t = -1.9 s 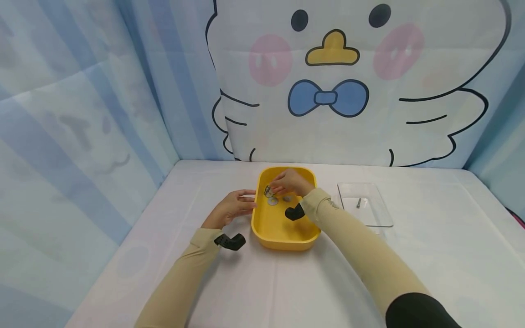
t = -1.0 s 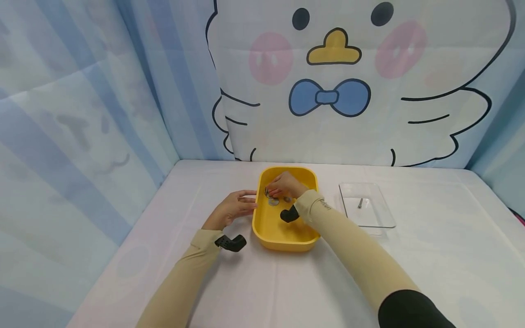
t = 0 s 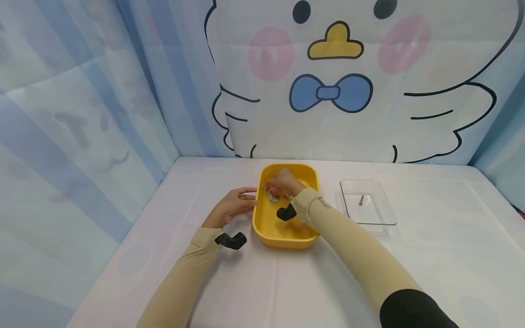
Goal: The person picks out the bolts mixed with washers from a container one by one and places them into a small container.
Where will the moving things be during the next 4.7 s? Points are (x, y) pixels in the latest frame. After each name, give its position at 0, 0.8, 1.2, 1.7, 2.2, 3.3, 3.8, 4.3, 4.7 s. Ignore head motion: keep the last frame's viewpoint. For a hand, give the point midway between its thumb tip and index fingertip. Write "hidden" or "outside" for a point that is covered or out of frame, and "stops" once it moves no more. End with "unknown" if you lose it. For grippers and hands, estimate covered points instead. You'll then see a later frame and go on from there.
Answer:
silver hex bolt: (267, 188) (267, 187) (268, 186) (266, 188) (265, 191) (264, 182) (271, 177) (278, 173) (289, 170)
right hand: (270, 186) (270, 185) (273, 182) (270, 184) (267, 186) (265, 179) (270, 173) (278, 168) (289, 166)

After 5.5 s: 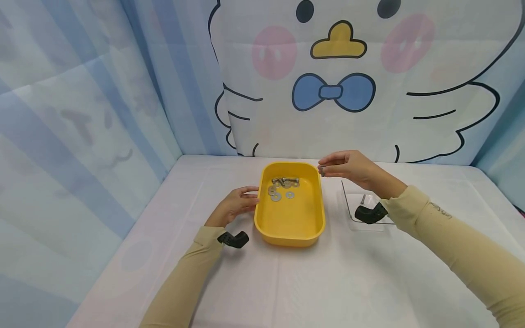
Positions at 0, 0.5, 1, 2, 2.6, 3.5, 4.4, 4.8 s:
silver hex bolt: (322, 170) (343, 172) (363, 180) (379, 188) (359, 200) stops
right hand: (321, 168) (342, 168) (361, 175) (376, 184) (381, 180) (379, 173) (330, 158) (312, 160)

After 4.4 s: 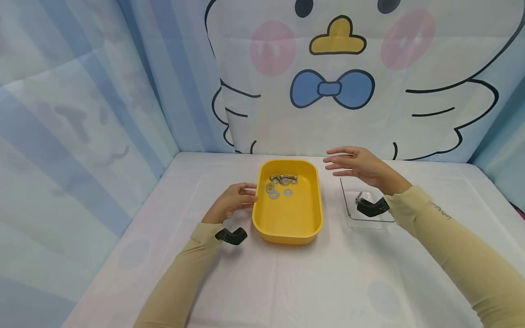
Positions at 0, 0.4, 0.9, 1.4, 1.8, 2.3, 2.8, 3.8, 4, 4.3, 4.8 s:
silver hex bolt: (278, 179) (278, 179) (278, 179) (278, 179) (278, 179) (278, 179) (270, 178) (267, 178) stops
right hand: (329, 156) (310, 158) (296, 164) (287, 169) (283, 171) (278, 174) (274, 175) (270, 176) (268, 177) (267, 177) (267, 172)

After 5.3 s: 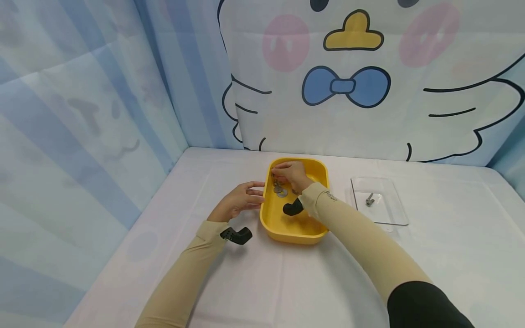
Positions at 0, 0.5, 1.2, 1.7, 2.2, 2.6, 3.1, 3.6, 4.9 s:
silver hex bolt: (273, 174) (273, 174) (275, 172) (283, 171) (295, 170) (304, 176) (316, 183) (328, 186) (378, 186)
right hand: (274, 170) (273, 169) (275, 168) (285, 167) (296, 168) (304, 173) (314, 179) (326, 182) (375, 183)

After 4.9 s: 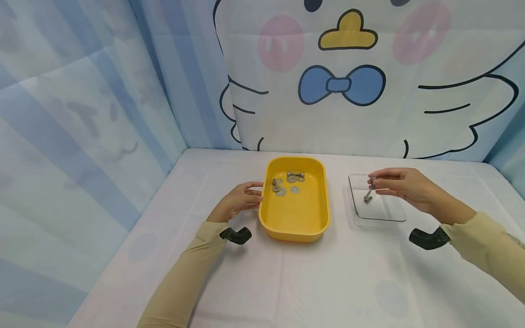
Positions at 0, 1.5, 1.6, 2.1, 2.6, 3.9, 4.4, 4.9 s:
silver hex bolt: (372, 182) (383, 194) (383, 194) (382, 195) (366, 213) (366, 213) hidden hidden
right hand: (371, 180) (383, 190) (383, 191) (382, 192) (382, 185) (357, 165) (327, 158) (308, 162)

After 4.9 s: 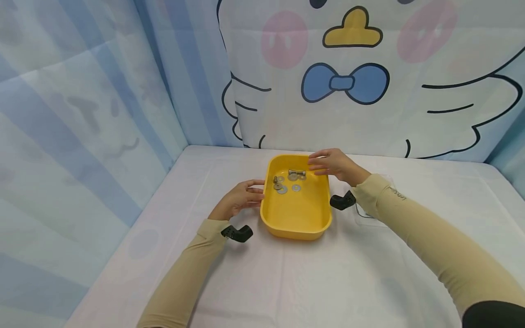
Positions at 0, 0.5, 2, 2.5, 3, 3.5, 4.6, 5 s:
silver hex bolt: (301, 172) (301, 172) (298, 175) (296, 177) stops
right hand: (311, 160) (302, 165) (298, 171) (295, 175) (294, 178) (293, 181) (292, 176) (292, 173)

